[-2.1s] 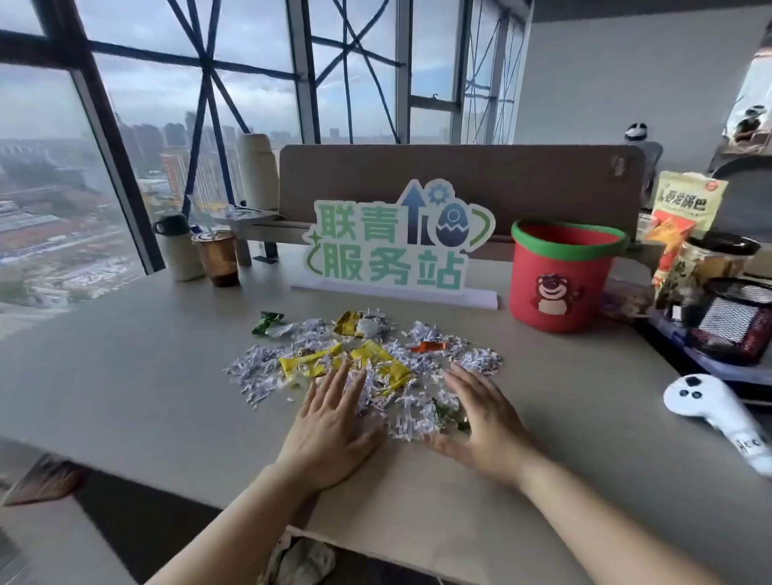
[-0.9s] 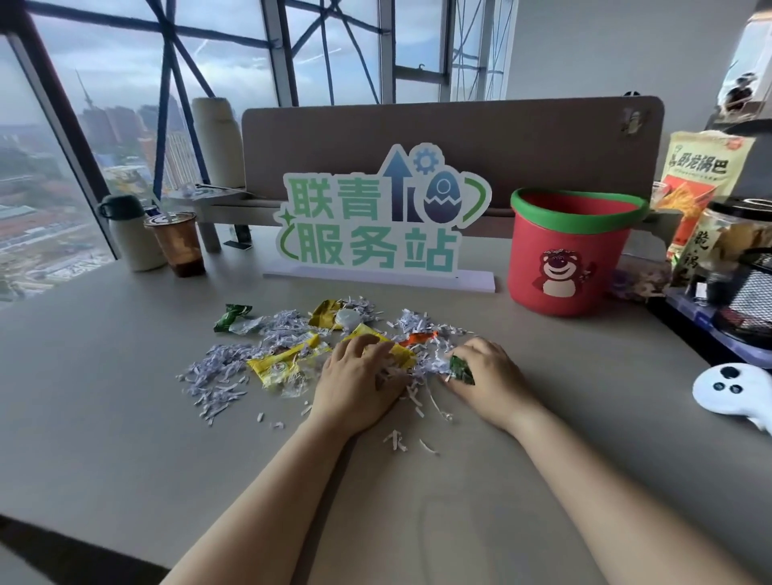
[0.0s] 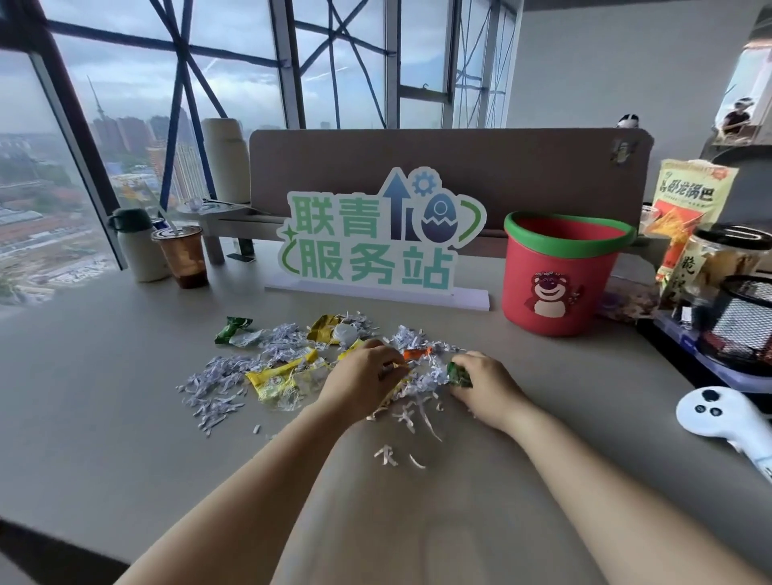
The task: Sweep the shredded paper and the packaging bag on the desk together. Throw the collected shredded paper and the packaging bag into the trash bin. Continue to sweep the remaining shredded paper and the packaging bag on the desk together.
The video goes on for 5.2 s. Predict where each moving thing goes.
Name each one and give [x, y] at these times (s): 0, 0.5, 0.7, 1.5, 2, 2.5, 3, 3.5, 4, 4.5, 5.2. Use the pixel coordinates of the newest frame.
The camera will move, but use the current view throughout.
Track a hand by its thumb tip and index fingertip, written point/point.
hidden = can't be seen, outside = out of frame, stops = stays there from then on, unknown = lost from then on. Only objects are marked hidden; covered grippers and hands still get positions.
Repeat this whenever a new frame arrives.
shredded white paper: [416, 374] [491, 320] [524, 294] [578, 199] [565, 223] [426, 378] [426, 378] [410, 374] [409, 388] [380, 392] [383, 378]
green candy wrapper: [458, 375] [519, 315] [552, 287] [594, 194] hidden hidden hidden hidden hidden hidden hidden
yellow snack wrapper: [352, 351] [401, 366] [401, 366] [401, 366] [401, 366] [401, 366] [401, 366] [401, 366] [356, 344] [352, 383] [361, 359]
left hand: [406, 369]/[405, 365] [466, 312]/[464, 308] [489, 284]/[488, 283] [566, 198]/[562, 202] [560, 224]/[555, 218] [548, 211]/[544, 209] [467, 353]/[461, 335] [457, 372]/[431, 330] [421, 367]/[431, 354] [370, 423]/[348, 359] [379, 384]/[368, 369]
right hand: [450, 386]/[445, 375] [492, 327]/[513, 329] [524, 300]/[537, 301] [569, 207]/[579, 208] [568, 230]/[572, 218] [567, 219]/[574, 210] [528, 341]/[530, 329] [470, 354]/[486, 320] [422, 390]/[434, 350] [391, 436]/[419, 348] [388, 388]/[400, 365]

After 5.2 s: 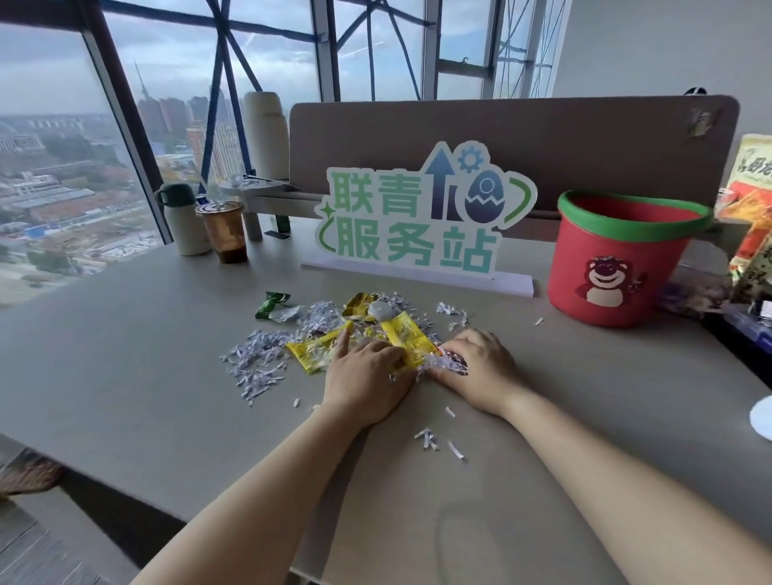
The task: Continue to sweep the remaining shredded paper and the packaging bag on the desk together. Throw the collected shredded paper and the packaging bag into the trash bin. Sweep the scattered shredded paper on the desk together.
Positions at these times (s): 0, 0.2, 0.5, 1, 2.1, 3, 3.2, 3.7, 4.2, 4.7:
shredded white paper: [422, 359] [429, 361] [437, 364] [479, 335] [608, 236] [642, 203] [353, 286] [353, 286] [353, 286] [350, 348]
yellow snack wrapper: [409, 338] [410, 341] [413, 344] [447, 324] [619, 173] [676, 155] hidden hidden hidden hidden
left hand: [419, 365]/[408, 349] [416, 361]/[409, 359] [404, 357]/[403, 361] [424, 314]/[422, 309] [548, 189]/[543, 186] [614, 172]/[612, 177] [602, 179]/[610, 183] [589, 181]/[595, 184] [439, 353]/[430, 322] [322, 381]/[283, 339]
right hand: [428, 370]/[440, 347] [439, 366]/[443, 359] [452, 370]/[454, 366] [487, 337]/[482, 324] [613, 236]/[611, 233] [636, 207]/[642, 196] [631, 210]/[638, 198] [634, 186]/[636, 179] [488, 385]/[500, 340] [398, 382]/[422, 322]

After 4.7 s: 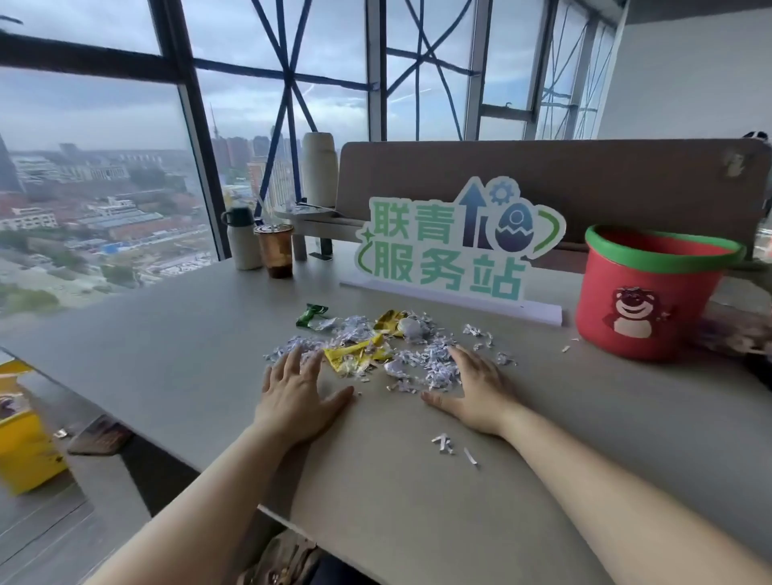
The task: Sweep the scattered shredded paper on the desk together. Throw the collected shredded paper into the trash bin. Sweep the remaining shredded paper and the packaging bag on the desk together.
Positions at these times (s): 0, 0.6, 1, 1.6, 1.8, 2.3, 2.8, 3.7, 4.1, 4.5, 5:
shredded white paper: [380, 356] [368, 355] [376, 358] [454, 364] [499, 349] [616, 298] [670, 228] [649, 248] [356, 337] stops
left hand: [352, 384]/[321, 343] [333, 360]/[328, 344] [326, 365]/[330, 363] [388, 372]/[386, 368] [435, 350]/[432, 344] [553, 300]/[549, 298] [634, 218]/[626, 221] [655, 224]/[661, 220] [648, 232]/[658, 227] [603, 317]/[608, 306] [602, 361]/[583, 333]
right hand: [422, 391]/[449, 339] [414, 359]/[417, 345] [421, 367]/[422, 365] [449, 369]/[450, 371] [492, 349]/[493, 351] [604, 291]/[607, 296] [666, 219]/[669, 228] [664, 230]/[661, 236] [680, 226]/[669, 225] [668, 323]/[657, 314] [626, 374]/[658, 357]

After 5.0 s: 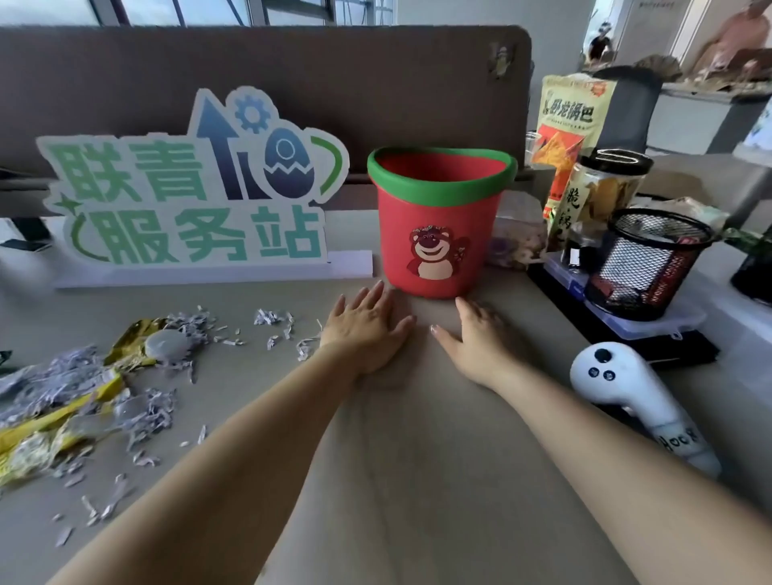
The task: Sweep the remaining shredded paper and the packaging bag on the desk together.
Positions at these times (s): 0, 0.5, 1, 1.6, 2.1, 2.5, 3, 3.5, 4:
shredded white paper: [84, 392] [84, 392] [287, 409] [166, 412] [193, 373] [202, 349] [177, 352] [182, 356] [201, 355]
yellow and clear snack wrapper: [54, 434] [54, 434] [54, 434] [54, 434] [35, 439] [39, 430] [36, 435] [24, 433] [50, 423]
small white plastic piece: [168, 346] [168, 346] [168, 346] [168, 346] [168, 346] [168, 346] [163, 351] [187, 360] [207, 364]
left hand: [411, 315]/[390, 282] [390, 360]/[379, 327] [249, 473]/[242, 400] [117, 561]/[82, 473] [176, 431]/[130, 363] [187, 382]/[136, 324] [148, 378]/[128, 351] [141, 378]/[130, 362] [146, 376]/[152, 369]
right hand: [434, 322]/[460, 291] [395, 363]/[409, 322] [273, 434]/[291, 364] [190, 559]/[240, 401] [209, 410]/[264, 317] [202, 373]/[237, 295] [154, 375]/[138, 327] [166, 375]/[173, 351] [184, 385]/[198, 360]

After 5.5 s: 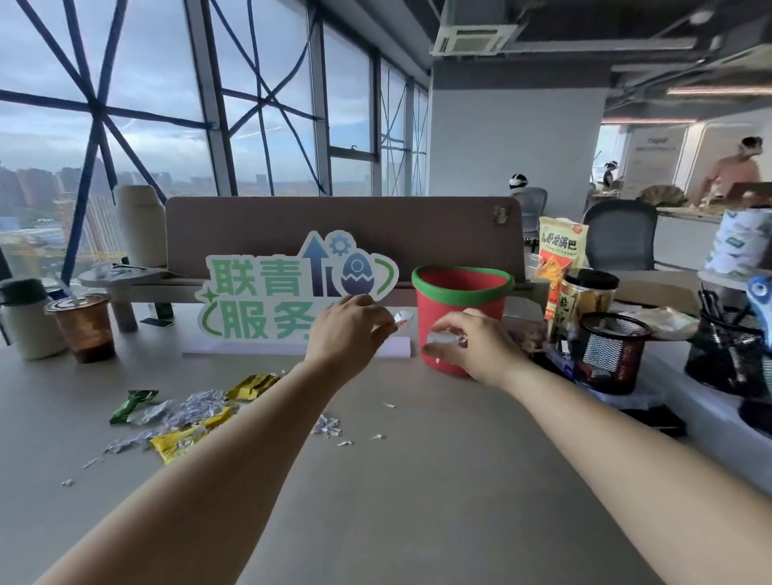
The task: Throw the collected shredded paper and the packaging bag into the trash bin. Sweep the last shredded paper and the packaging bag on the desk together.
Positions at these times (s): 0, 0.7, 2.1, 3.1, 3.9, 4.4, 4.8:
shredded white paper: [407, 322] [450, 259] [222, 423] [222, 423] [222, 423] [231, 437] [219, 419]
yellow and clear snack wrapper: [191, 437] [191, 437] [191, 437] [191, 437] [191, 437] [191, 437] [214, 428]
small white plastic piece: [446, 341] [456, 255] hidden hidden hidden hidden hidden
left hand: [394, 317]/[394, 313] [446, 252]/[447, 253] [417, 331]/[425, 337] [389, 404]/[388, 394] [353, 443]/[356, 428] [225, 465]/[195, 424] [237, 439]/[200, 400]
right hand: [422, 347]/[431, 326] [450, 259]/[459, 258] [470, 320]/[466, 323] [460, 395]/[483, 370] [375, 439]/[390, 404] [270, 459]/[304, 399] [248, 427]/[274, 369]

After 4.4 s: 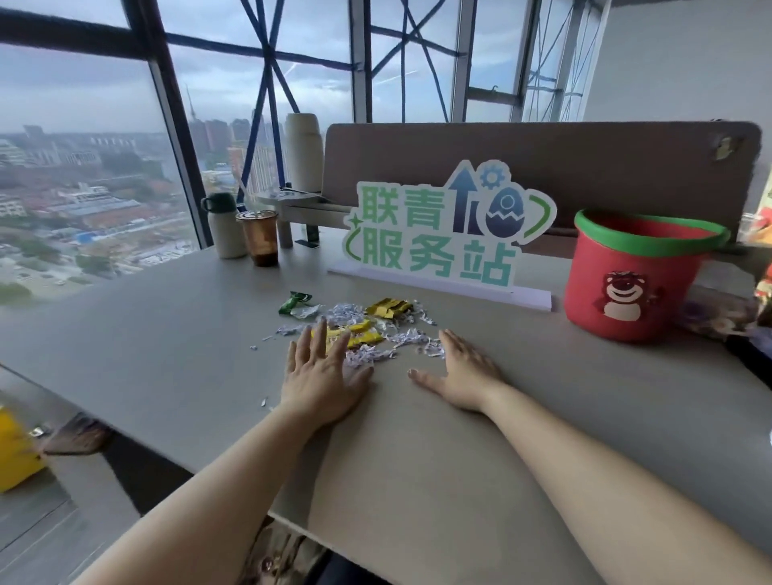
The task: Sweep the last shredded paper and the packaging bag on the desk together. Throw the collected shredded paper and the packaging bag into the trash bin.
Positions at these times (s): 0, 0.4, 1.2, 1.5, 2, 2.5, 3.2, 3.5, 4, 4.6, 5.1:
shredded white paper: [380, 340] [368, 326] [372, 319] [374, 319] [380, 320] [419, 316] [511, 285] [562, 263] [652, 190] [653, 228] [386, 289]
yellow and clear snack wrapper: [355, 335] [361, 332] [364, 324] [365, 323] [363, 321] [391, 309] [492, 283] [541, 265] [622, 199] hidden hidden
crumpled gold wrapper: [388, 309] [388, 309] [389, 314] [391, 314] [399, 309] [424, 305] [528, 278] [577, 253] [662, 191] hidden hidden
left hand: [371, 364]/[348, 324] [380, 346]/[349, 307] [379, 330]/[363, 310] [379, 331]/[363, 312] [379, 327]/[363, 308] [410, 318]/[394, 293] [510, 298]/[489, 265] [562, 278]/[537, 246] [649, 209]/[619, 184] [668, 212]/[648, 201] [666, 206]/[646, 213]
right hand: [409, 370]/[442, 326] [389, 339]/[414, 294] [394, 323]/[396, 316] [400, 324]/[401, 323] [409, 319]/[412, 320] [438, 312]/[441, 312] [552, 285]/[557, 289] [608, 258]/[610, 263] [686, 188]/[686, 196] [668, 210]/[664, 221] [679, 177]/[660, 207]

